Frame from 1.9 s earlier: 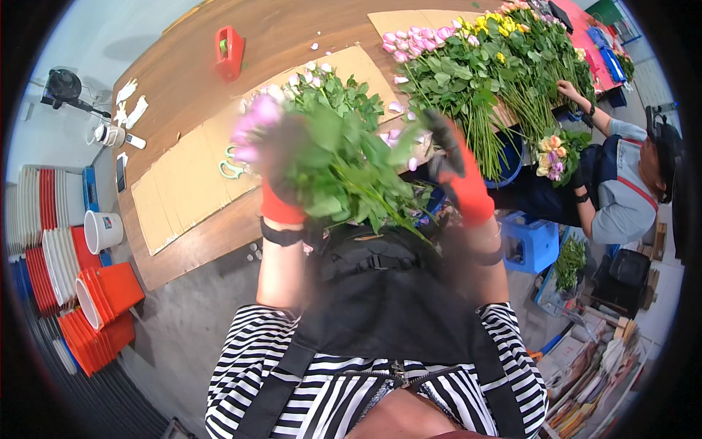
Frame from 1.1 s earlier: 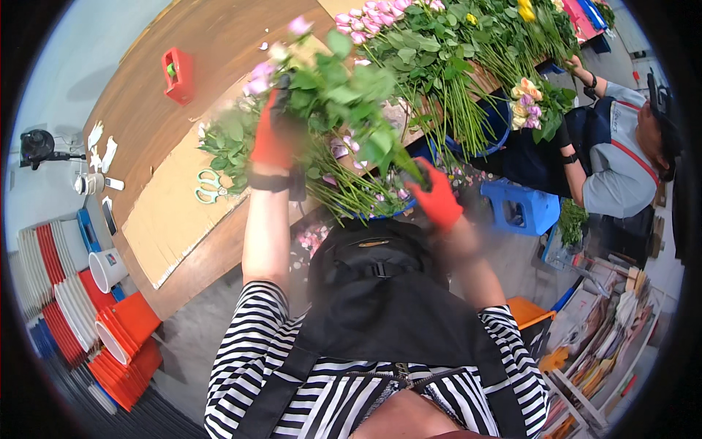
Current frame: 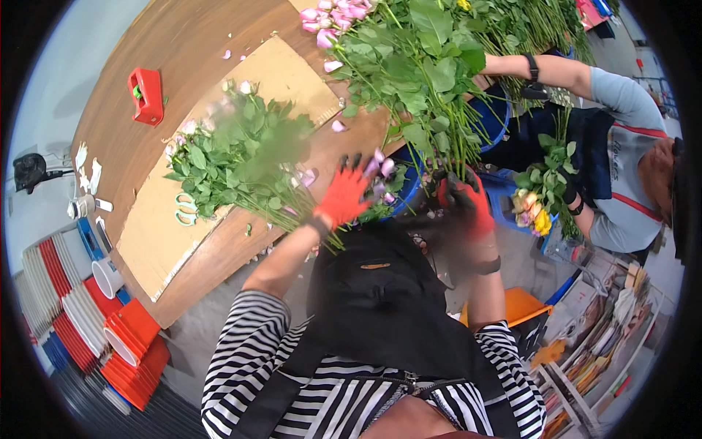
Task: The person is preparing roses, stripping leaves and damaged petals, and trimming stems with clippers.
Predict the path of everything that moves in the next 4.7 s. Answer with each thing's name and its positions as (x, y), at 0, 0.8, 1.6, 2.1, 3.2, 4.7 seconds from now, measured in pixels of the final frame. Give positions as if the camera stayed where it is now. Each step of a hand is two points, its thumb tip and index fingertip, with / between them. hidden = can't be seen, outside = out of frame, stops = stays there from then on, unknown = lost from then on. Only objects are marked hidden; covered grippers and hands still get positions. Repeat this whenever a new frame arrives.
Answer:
bunch of pink roses: (422, 75) (198, 213) (219, 189) (201, 267) stops
pink rose with leafy stem: hidden hidden hidden hidden (258, 181) (286, 265)
left hand: (375, 191)/(376, 158) (355, 163)/(336, 131) (347, 239)/(340, 215) (296, 248)/(289, 231) (212, 207)/(214, 190) (268, 269)/(251, 238)
right hand: (458, 184)/(454, 165) (397, 168)/(393, 193) (349, 158)/(361, 130) (311, 171)/(314, 158) (362, 249)/(351, 249) (330, 292)/(318, 259)

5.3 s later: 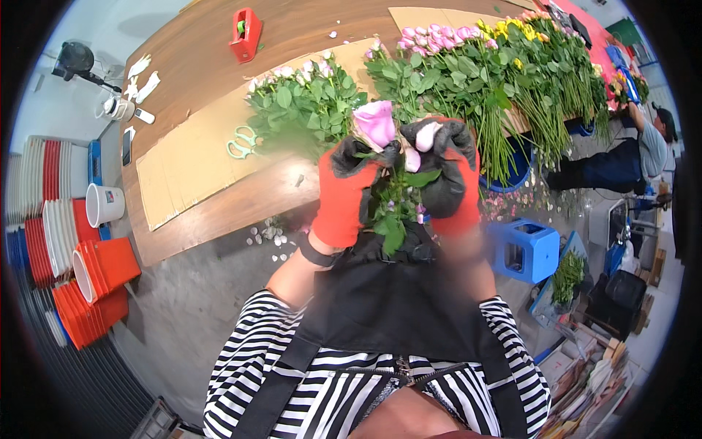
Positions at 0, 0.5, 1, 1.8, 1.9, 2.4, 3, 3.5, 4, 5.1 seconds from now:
pink rose with leafy stem: (389, 170) (386, 150) (388, 167) (393, 165) (393, 165) (383, 159) (389, 158) (394, 160) (297, 126) hidden
left hand: (383, 164)/(380, 140) (381, 163)/(358, 146) (384, 152)/(376, 144) (381, 159)/(373, 138) (378, 160)/(371, 137) (360, 149)/(361, 115) (374, 148)/(380, 140) (374, 150)/(377, 130) (277, 107)/(269, 85) (295, 174)/(300, 164)
right hand: (431, 142)/(424, 127) (399, 158)/(417, 132) (425, 170)/(435, 133) (400, 156)/(421, 131) (416, 154)/(433, 126) (415, 153)/(427, 117) (428, 116)/(423, 100) (418, 132)/(425, 115) (400, 209)/(388, 177) (381, 168)/(376, 148)

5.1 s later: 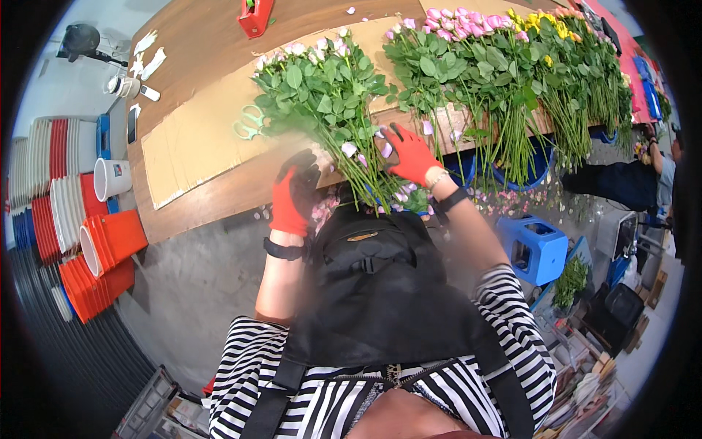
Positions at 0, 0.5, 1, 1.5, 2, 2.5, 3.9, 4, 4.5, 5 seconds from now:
pink rose with leafy stem: hidden hidden (345, 86) (352, 147) (445, 198) (436, 200) (379, 215) (378, 215) (389, 216) (383, 200)
left hand: (301, 164)/(308, 153) (290, 163)/(298, 153) (292, 144)/(297, 133) (324, 121)/(332, 108) (430, 197)/(429, 189) (420, 188)/(422, 185) (378, 196)/(374, 180) (378, 197)/(374, 181) (373, 199)/(384, 182) (368, 187)/(357, 171)
right hand: (395, 159)/(391, 136) (382, 160)/(388, 152) (395, 156)/(396, 142) (422, 206)/(421, 183) (457, 198)/(482, 167) (506, 197)/(509, 168) (398, 195)/(425, 184) (399, 197)/(428, 187) (400, 206)/(433, 180) (423, 215)/(446, 181)

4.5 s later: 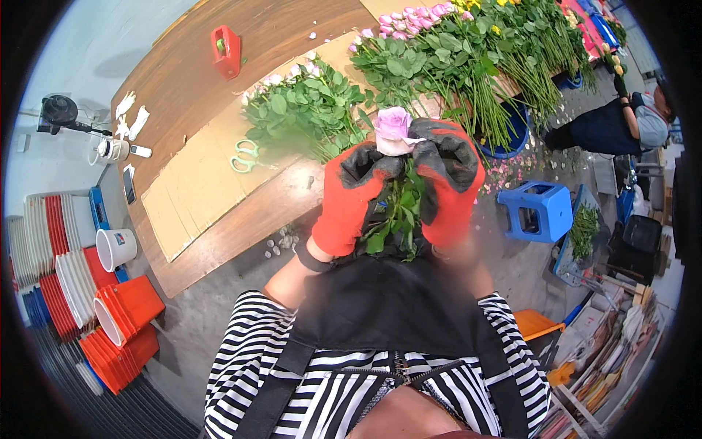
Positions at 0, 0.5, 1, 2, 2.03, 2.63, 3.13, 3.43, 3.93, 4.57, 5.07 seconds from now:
pink rose with leafy stem: (401, 178) (392, 166) (386, 165) (381, 159) (381, 159) (386, 160) (388, 152) (393, 170) (393, 181) stops
left hand: (384, 170)/(388, 155) (377, 160)/(365, 148) (381, 165)/(369, 154) (383, 161)/(365, 149) (383, 161)/(365, 148) (382, 153)/(367, 137) (367, 145)/(368, 128) (363, 155)/(375, 139) (363, 155)/(386, 141) (379, 159)/(396, 133) (379, 167)/(392, 148)
right hand: (409, 163)/(428, 134) (429, 158)/(437, 123) (393, 161)/(411, 150) (382, 161)/(404, 133) (383, 161)/(405, 134) (404, 157)/(423, 125) (440, 178)/(442, 135) (431, 142)/(437, 109) (416, 143)/(415, 123) (411, 145)/(407, 127) (425, 135)/(418, 125)

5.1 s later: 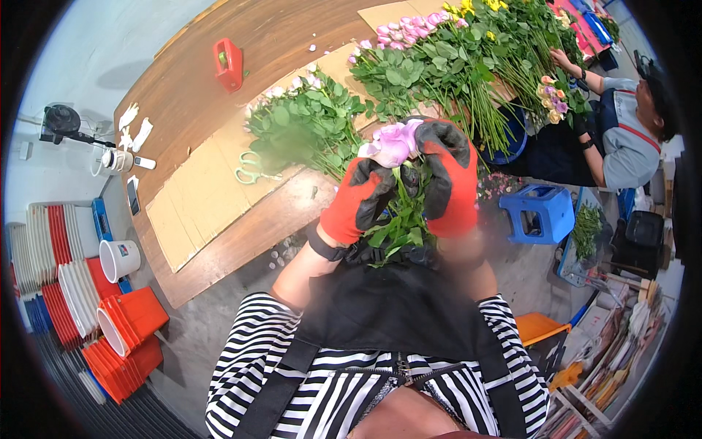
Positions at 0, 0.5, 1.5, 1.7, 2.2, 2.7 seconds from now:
pink rose with leafy stem: (400, 187) (403, 180) (370, 99) (399, 82) hidden hidden
left hand: (382, 174)/(394, 155) (382, 170)/(396, 148) (297, 126)/(300, 108) (302, 157)/(313, 145) (284, 178)/(292, 165) (297, 167)/(302, 158)
right hand: (425, 141)/(418, 132) (416, 159)/(428, 133) (431, 177)/(428, 151) (434, 132)/(435, 116) (375, 174)/(379, 158) (395, 149)/(400, 139)

